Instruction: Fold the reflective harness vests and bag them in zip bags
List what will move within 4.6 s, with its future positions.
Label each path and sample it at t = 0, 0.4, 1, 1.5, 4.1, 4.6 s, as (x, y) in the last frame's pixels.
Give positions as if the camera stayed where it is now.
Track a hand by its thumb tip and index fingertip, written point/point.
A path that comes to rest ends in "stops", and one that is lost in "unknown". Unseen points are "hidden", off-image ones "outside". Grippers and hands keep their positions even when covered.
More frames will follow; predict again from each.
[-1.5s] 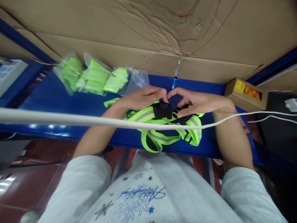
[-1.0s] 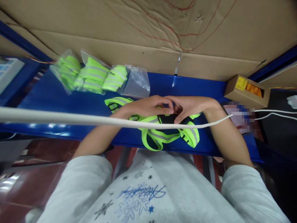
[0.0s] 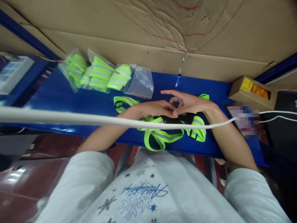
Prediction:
neon yellow reflective harness vest: (162, 124) (164, 122) (164, 122) (166, 119) (188, 96) (182, 80)
left hand: (178, 118)/(176, 120) (177, 113)/(177, 113) (180, 120)/(178, 113) (181, 110)/(175, 107) (200, 125)/(188, 114) (160, 110)/(157, 91)
right hand: (171, 116)/(160, 93) (172, 82)/(163, 92) (183, 67)/(172, 87) (185, 65)/(176, 83) unknown

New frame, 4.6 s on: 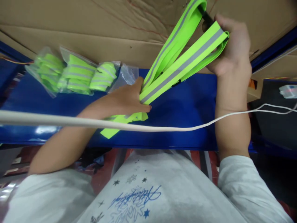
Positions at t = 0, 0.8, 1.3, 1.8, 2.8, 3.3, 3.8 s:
neon yellow reflective harness vest: (169, 76) (172, 91) (166, 101) (160, 107) (153, 112) (149, 110) (148, 110)
left hand: (150, 109)/(145, 89) (149, 114)/(145, 89) (139, 128)/(134, 109) (175, 118)/(181, 101) (183, 104)/(183, 88) (175, 101)/(178, 87) (175, 103)/(178, 91)
right hand: (212, 17)/(205, 32) (208, 63)/(210, 70) (203, 71)/(204, 73) unknown

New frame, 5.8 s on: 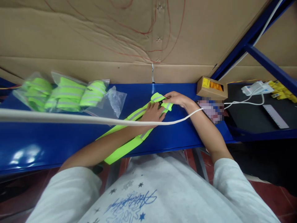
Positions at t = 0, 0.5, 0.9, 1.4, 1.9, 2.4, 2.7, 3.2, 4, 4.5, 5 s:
neon yellow reflective harness vest: (142, 123) (143, 122) (145, 121) (147, 120) (154, 113) (157, 111) (157, 110) (155, 110) (162, 110) (153, 111) (155, 113)
left hand: (164, 114)/(163, 110) (161, 120)/(158, 106) (162, 120)/(158, 107) (162, 120)/(158, 108) (162, 118)/(156, 104) (160, 117)/(154, 105) (161, 118)/(156, 107) (158, 119)/(156, 108) (159, 119)/(154, 107) (151, 122)/(149, 111) (154, 123)/(149, 112)
right hand: (161, 102)/(161, 101) (168, 100)/(167, 97) (162, 104)/(158, 103) (162, 105)/(165, 100) (163, 103)/(160, 101) (160, 108)/(160, 107) (160, 111)/(162, 98) (156, 109)/(151, 106) (159, 110)/(163, 105) (151, 112)/(150, 112) (153, 115)/(157, 106)

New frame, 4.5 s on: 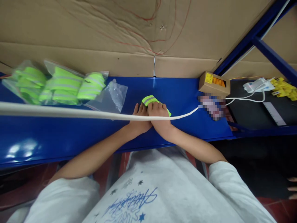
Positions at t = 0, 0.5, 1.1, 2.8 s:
neon yellow reflective harness vest: (154, 106) (156, 108) (149, 109) (158, 111)
empty clear zip bag: (111, 97) (111, 97) (111, 97) (144, 97)
left hand: (152, 118)/(150, 106) (155, 118)/(150, 107) (148, 118)/(149, 106) (154, 107)/(153, 107)
right hand: (153, 107)/(151, 107) (154, 110)/(158, 101) (147, 111)/(151, 100) (158, 117)/(152, 106)

